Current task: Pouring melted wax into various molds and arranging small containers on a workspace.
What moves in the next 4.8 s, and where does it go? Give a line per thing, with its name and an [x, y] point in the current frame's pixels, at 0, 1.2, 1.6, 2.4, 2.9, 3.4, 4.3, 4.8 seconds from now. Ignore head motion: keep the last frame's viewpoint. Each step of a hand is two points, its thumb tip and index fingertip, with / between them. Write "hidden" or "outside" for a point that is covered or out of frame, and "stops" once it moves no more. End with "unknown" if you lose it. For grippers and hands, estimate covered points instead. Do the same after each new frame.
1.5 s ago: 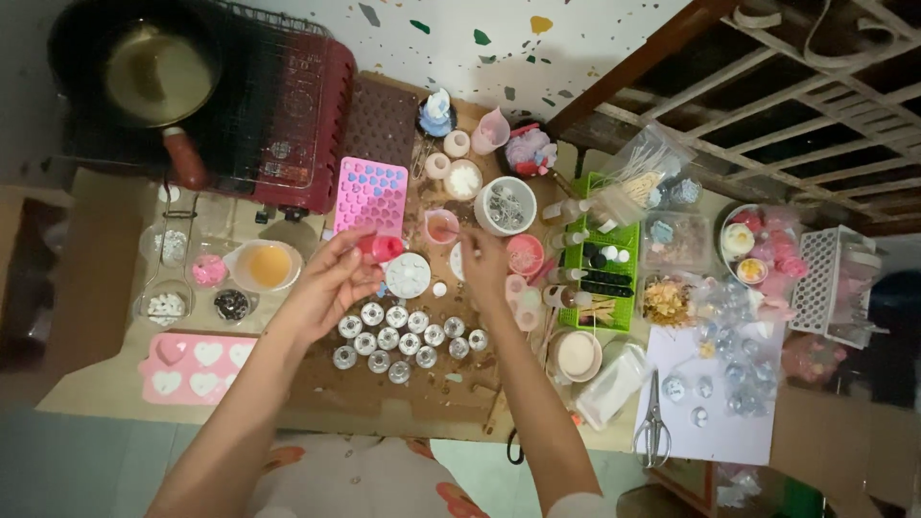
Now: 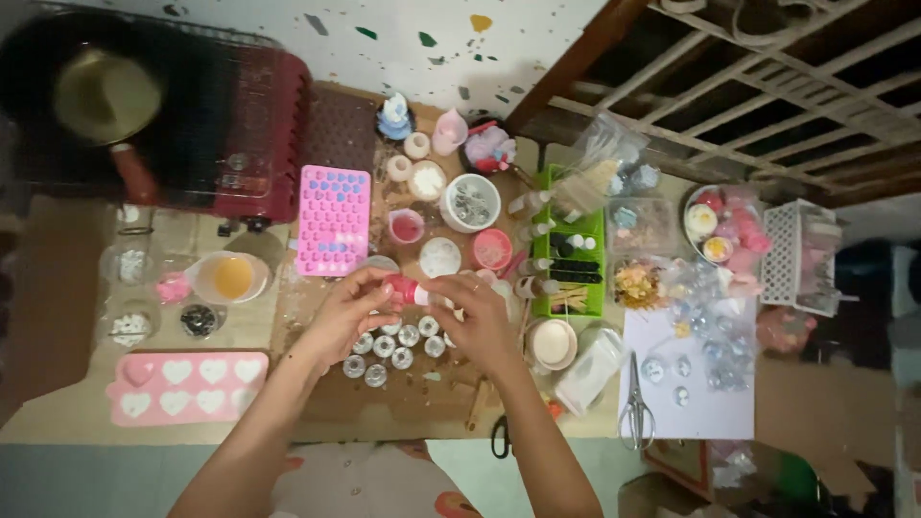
small red dye bottle: [401, 291] [539, 307] [609, 253] [571, 238] stops
small white bottle cap: [422, 295] [554, 308] [623, 254] [571, 233] stops
small pink pouring cup of red wax: [406, 226] [406, 226] [406, 226] [400, 228] [401, 217] [411, 223] [446, 279] [465, 315]
left hand: [391, 284]/[393, 274] [539, 319]/[538, 306] [456, 257]/[445, 224] [422, 238]/[390, 205] [411, 208]/[403, 210] [421, 222]/[410, 206] [471, 305]/[457, 268] [493, 346]/[475, 304]
right hand: [425, 308]/[423, 284] [556, 287]/[550, 322] [618, 256]/[621, 256] [421, 231]/[428, 213] [400, 225]/[399, 224] [416, 228]/[413, 226] [465, 312]/[460, 304] [503, 369]/[495, 354]

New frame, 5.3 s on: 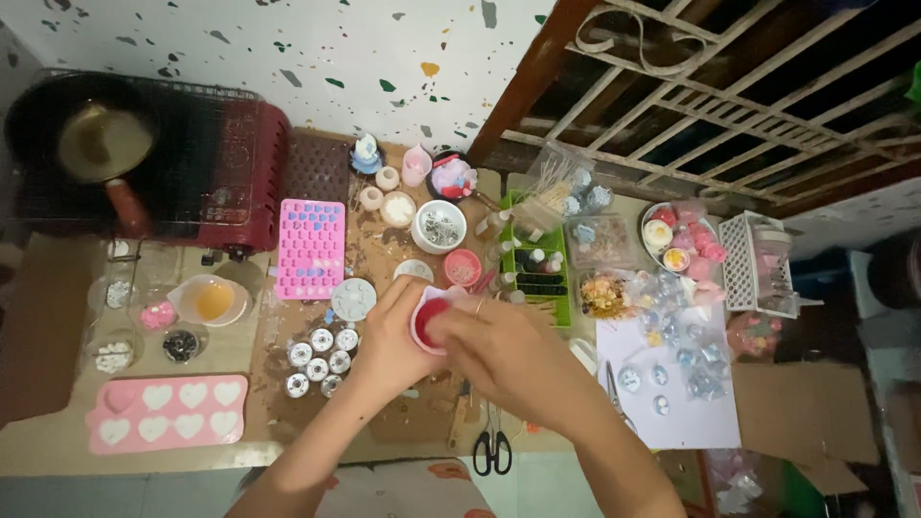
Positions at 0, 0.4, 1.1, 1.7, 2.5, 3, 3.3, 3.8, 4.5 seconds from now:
small pink pouring cup of red wax: [435, 321] [440, 320] [447, 336] [449, 335] [448, 335] [435, 321] stops
left hand: [454, 344]/[437, 299] [454, 346]/[442, 305] [469, 361]/[456, 315] [471, 351]/[455, 315] [470, 358]/[458, 313] [451, 342]/[442, 303] [460, 349]/[441, 300] [454, 353]/[437, 302] [452, 352]/[434, 301]
right hand: [451, 348]/[446, 340] [457, 369]/[449, 353] [483, 380]/[462, 358] [500, 389]/[484, 364] [473, 369]/[464, 361] [446, 365]/[435, 358] [457, 338]/[448, 331] [459, 338]/[451, 335] [457, 342]/[455, 336]

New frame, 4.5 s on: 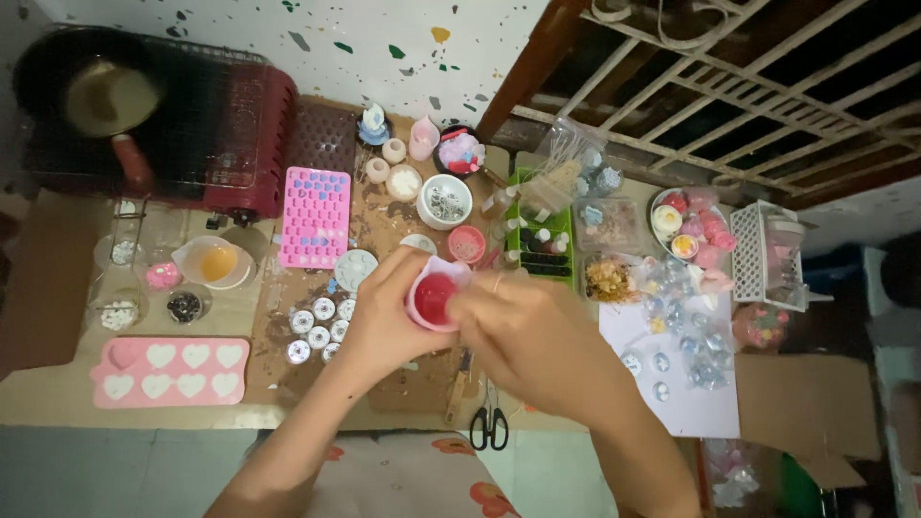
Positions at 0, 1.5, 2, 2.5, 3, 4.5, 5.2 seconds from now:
small pink pouring cup of red wax: [437, 296] [405, 284] [401, 284] [398, 281] [393, 282] [366, 274] [182, 263]
thin metal stirring spoon: hidden hidden hidden hidden hidden [419, 289] [264, 274]
left hand: [455, 327]/[438, 275] [435, 311]/[413, 259] [430, 313]/[407, 258] [423, 311]/[401, 253] [418, 310]/[399, 256] [391, 303]/[360, 245] [221, 273]/[168, 216]
right hand: [461, 317]/[459, 310] [438, 320]/[411, 303] [423, 316]/[404, 303] [420, 304]/[404, 296] [419, 300]/[403, 294] [495, 345]/[476, 324] [340, 314]/[321, 295]

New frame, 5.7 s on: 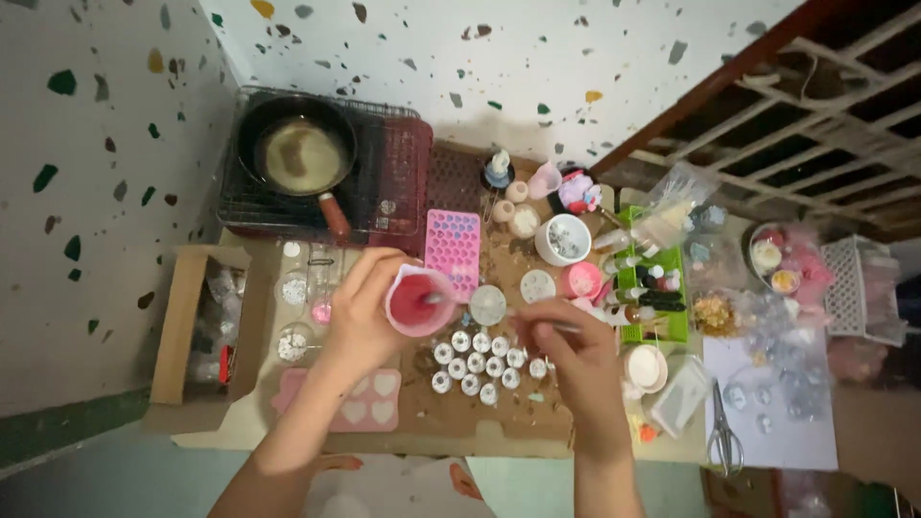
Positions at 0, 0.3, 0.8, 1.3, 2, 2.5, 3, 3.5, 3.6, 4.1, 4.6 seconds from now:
small pink pouring cup of red wax: [419, 301] [392, 297] [387, 310] [432, 334] [512, 360] [556, 371] [556, 353] [551, 350] stops
thin metal stirring spoon: [497, 311] [500, 279] hidden hidden [404, 324] stops
round grey silicone mold with star and shell shapes: [488, 305] [488, 305] [488, 305] [496, 306] [519, 318] stops
left hand: [438, 316]/[416, 273] [418, 305]/[392, 269] [410, 321]/[392, 283] [451, 347]/[449, 305] [508, 361]/[514, 334] [505, 383]/[524, 332] [459, 366]/[471, 329] stops
right hand: [551, 337]/[538, 321] [547, 285]/[533, 292] [432, 333]/[446, 305] [470, 320]/[504, 289] [488, 374]/[530, 336] [529, 370]/[561, 353] [540, 360]/[562, 342] stops

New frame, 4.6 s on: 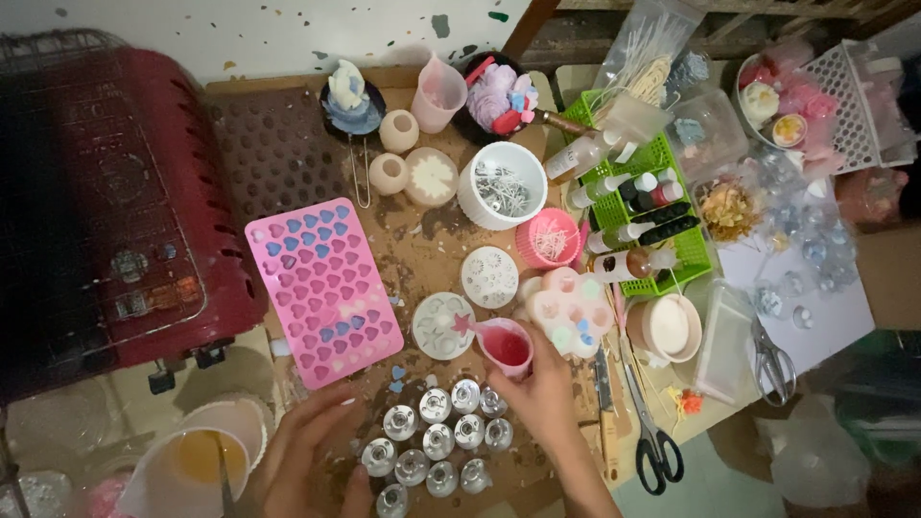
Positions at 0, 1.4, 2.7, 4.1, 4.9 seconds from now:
small pink pouring cup of red wax: [505, 345] [499, 321] [506, 354] [490, 363] [590, 443]
left hand: [363, 472]/[356, 412] [344, 470]/[336, 421] [327, 461]/[322, 414] [327, 464]/[309, 416] [393, 482]/[385, 456]
right hand: [490, 371]/[511, 325] [489, 349]/[504, 301] [493, 381]/[504, 327] [487, 395]/[491, 339] [563, 464]/[588, 414]

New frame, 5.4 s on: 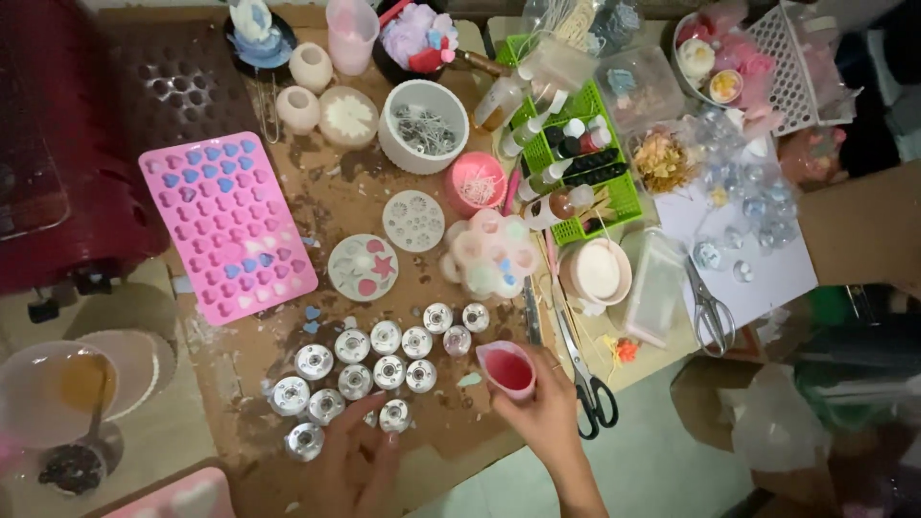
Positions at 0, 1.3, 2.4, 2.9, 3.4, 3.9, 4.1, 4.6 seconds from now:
small pink pouring cup of red wax: [508, 370] [514, 368] [521, 348] [523, 350] [529, 347] [514, 345] [519, 345] [499, 346]
left hand: [391, 440]/[377, 400] [390, 474]/[371, 431] [387, 480]/[367, 440] [388, 480]/[369, 441] [383, 480]/[363, 440] [381, 481]/[360, 442] stops
right hand: [492, 391]/[509, 346] [496, 389]/[515, 346] [510, 371]/[524, 326] [512, 371]/[526, 328] [509, 365]/[526, 326] [505, 369]/[517, 324] [504, 366]/[518, 325] [489, 370]/[497, 323]

